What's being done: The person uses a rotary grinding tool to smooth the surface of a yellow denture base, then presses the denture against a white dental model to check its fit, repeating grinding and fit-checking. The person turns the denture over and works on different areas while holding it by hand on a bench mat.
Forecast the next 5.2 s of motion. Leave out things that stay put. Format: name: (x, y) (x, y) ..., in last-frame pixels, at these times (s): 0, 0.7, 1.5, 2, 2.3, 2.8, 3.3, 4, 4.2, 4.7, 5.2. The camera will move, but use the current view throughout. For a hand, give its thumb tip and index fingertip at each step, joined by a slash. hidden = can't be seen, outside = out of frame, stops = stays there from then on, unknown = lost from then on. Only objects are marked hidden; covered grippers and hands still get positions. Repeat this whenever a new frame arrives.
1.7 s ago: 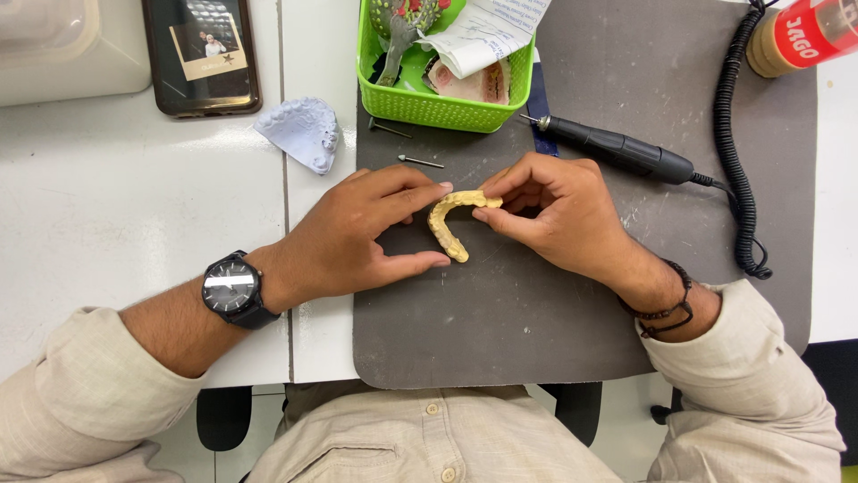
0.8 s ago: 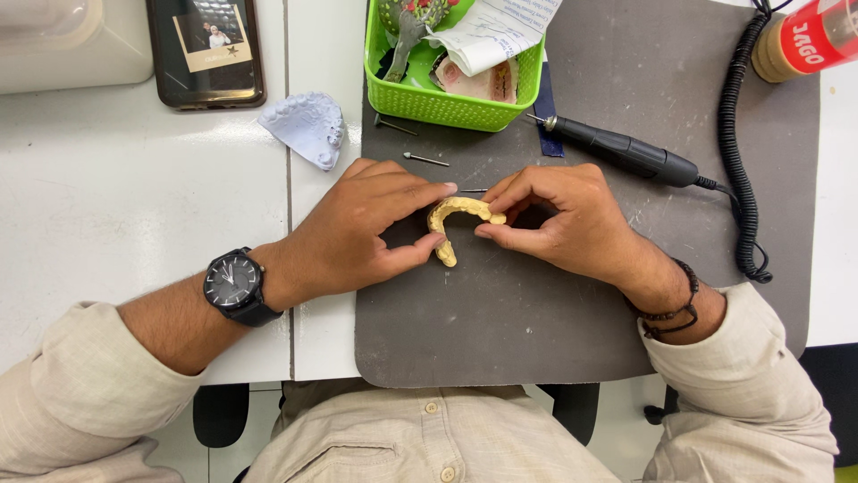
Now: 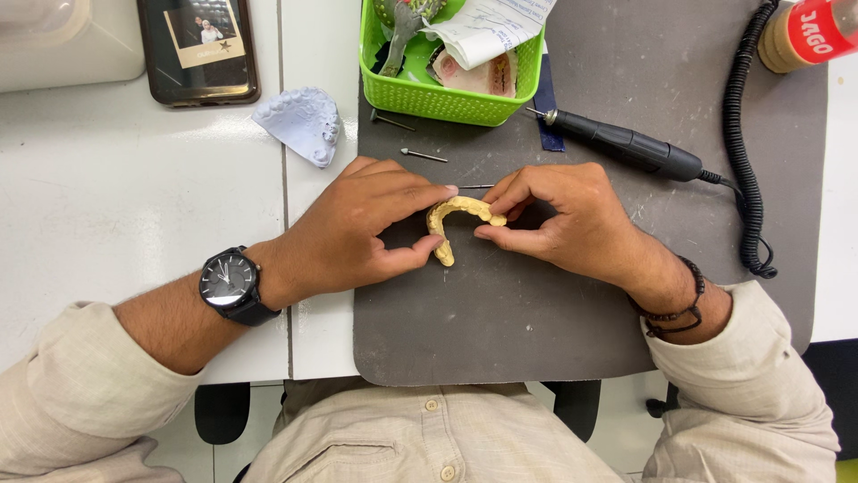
yellow dental arch model: (456, 204) (457, 212) (454, 217) (454, 221) (454, 222) (453, 222) (460, 225) (473, 231) (474, 232) (474, 244) (478, 238)
left hand: (433, 245)/(454, 192) (434, 285)/(459, 205) (430, 255)/(452, 206) (432, 299)/(460, 201) (433, 297)/(454, 210) (434, 296)/(453, 212) (418, 262)/(472, 194) (421, 254)/(444, 229) (424, 255)/(440, 233) (430, 274)/(441, 258) (421, 251)/(437, 224)
right hand: (484, 233)/(500, 209) (481, 237)/(498, 215) (477, 247)/(495, 223) (476, 255)/(492, 229) (475, 254)/(489, 226) (474, 253)/(487, 225) (475, 254)/(467, 199) (479, 261)/(469, 209) (477, 258)/(473, 207) (479, 259)/(480, 219) (480, 267)/(471, 208)

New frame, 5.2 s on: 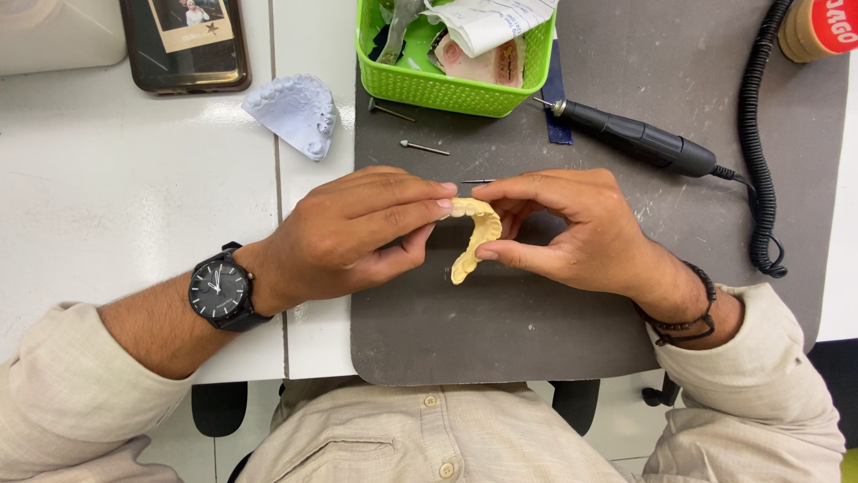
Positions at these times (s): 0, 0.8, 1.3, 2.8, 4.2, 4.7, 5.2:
yellow dental arch model: (484, 221) (468, 247) (465, 243) (478, 250) (476, 247) (484, 233) (525, 176)
bluish-white dental model: (295, 113) (295, 113) (295, 113) (295, 113) (295, 113) (295, 113) (315, 130)
left hand: (426, 234)/(443, 206) (441, 256)/(457, 225) (443, 247)/(448, 227) (443, 265)/(449, 243) (441, 263)/(438, 243) (449, 262)/(425, 221) (337, 161)/(317, 72)
right hand: (486, 251)/(477, 189) (465, 280)/(453, 217) (466, 277)/(453, 223) (488, 266)/(468, 225) (488, 268)/(469, 221) (492, 258)/(476, 211) (547, 160)/(505, 145)

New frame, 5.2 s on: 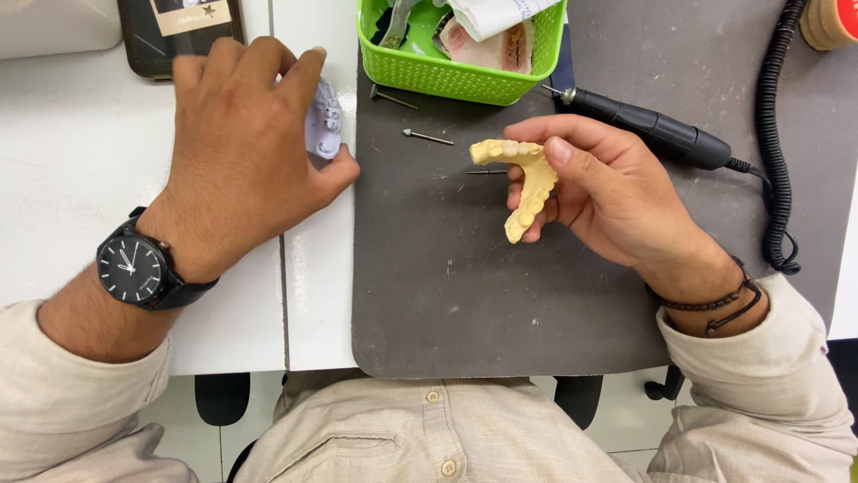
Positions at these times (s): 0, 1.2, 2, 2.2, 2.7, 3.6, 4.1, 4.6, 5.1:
yellow dental arch model: (534, 168) (471, 218) (467, 185) (491, 193) (514, 234) (521, 245) (530, 262) (497, 277) (488, 257)
bluish-white dental model: (319, 118) (431, 199) (445, 209) (455, 197) (472, 234) (478, 243) (487, 260) (467, 245) (475, 220)
left hand: (341, 150)/(321, 58) (438, 237)/(433, 146) (446, 257)/(458, 175) (444, 257)/(457, 172) (448, 300)/(471, 209) (443, 305)/(471, 233) (452, 309)/(489, 256) (460, 296)/(452, 218) (454, 287)/(458, 186)
right hand: (557, 151)/(513, 135) (452, 255)/(454, 139) (441, 240)/(450, 142) (449, 230)/(493, 142) (470, 270)/(535, 235) (494, 264)/(527, 276) (502, 271)/(532, 302) (477, 272)/(482, 306) (489, 251)/(485, 275)

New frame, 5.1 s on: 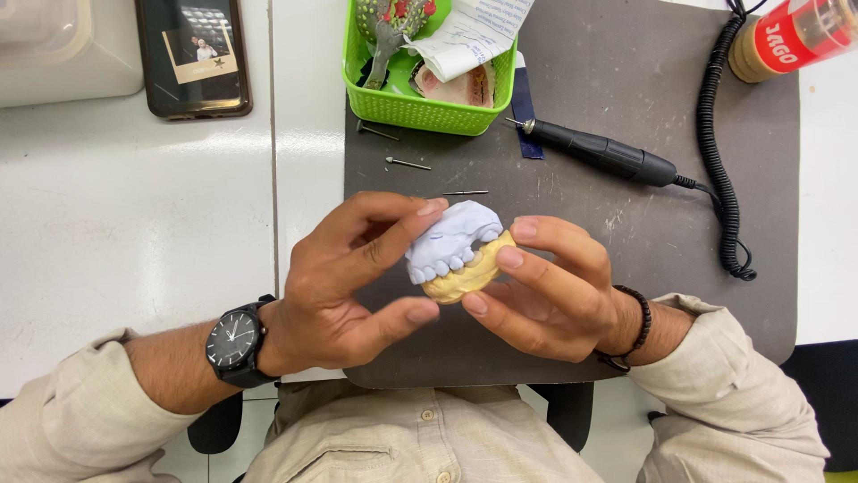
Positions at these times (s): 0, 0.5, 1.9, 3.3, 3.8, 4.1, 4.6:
yellow dental arch model: (469, 276) (487, 276) (446, 287) (452, 329) (455, 328) (469, 319) (476, 287)
bluish-white dental model: (452, 240) (463, 241) (443, 246) (472, 286) (474, 284) (474, 270) (461, 248)
left hand: (438, 304)/(436, 211) (450, 308)/(451, 224) (427, 289)/(425, 226) (448, 297)/(461, 261) (451, 300)/(463, 262) (449, 291)/(457, 256) (441, 287)/(455, 240)
right hand: (472, 272)/(466, 292) (481, 272)/(482, 297) (458, 272)/(480, 214) (485, 339)/(485, 326) (485, 338)/(490, 326) (501, 329)/(505, 313) (491, 277)/(508, 233)

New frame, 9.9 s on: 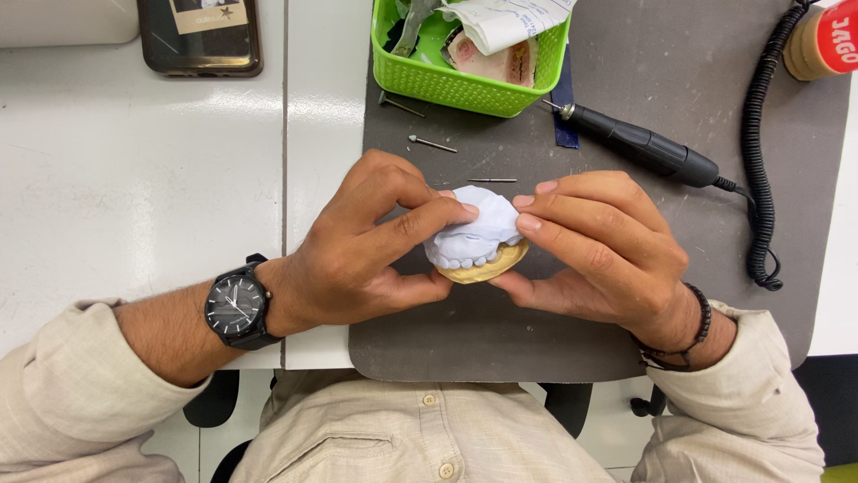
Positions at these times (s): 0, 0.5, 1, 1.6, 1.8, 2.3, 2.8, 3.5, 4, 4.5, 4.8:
yellow dental arch model: (485, 270) (499, 237) (478, 253) (480, 244) (478, 244) (471, 247) (500, 224) stops
bluish-white dental model: (472, 227) (468, 213) (450, 184) (406, 136) (410, 140) (445, 150) (463, 210) (462, 210) (465, 199) stops
left hand: (451, 273)/(472, 214) (459, 263)/(472, 205) (437, 227)/(442, 144) (380, 99)/(417, 99) (385, 104)/(421, 103) (430, 175)/(438, 119) (468, 273)/(476, 207) (463, 267)/(464, 202) (453, 240)/(464, 185) (448, 249)/(463, 192) (448, 249)/(464, 192)
right hand: (488, 262)/(520, 216) (486, 264)/(477, 200) (494, 267)/(475, 216) (502, 254)/(482, 201) (503, 255)/(480, 202) (496, 256)/(473, 203) (491, 254)/(469, 205) (489, 259)/(470, 206) (492, 247)/(471, 193) (493, 245)/(471, 188) (493, 246)/(474, 187)

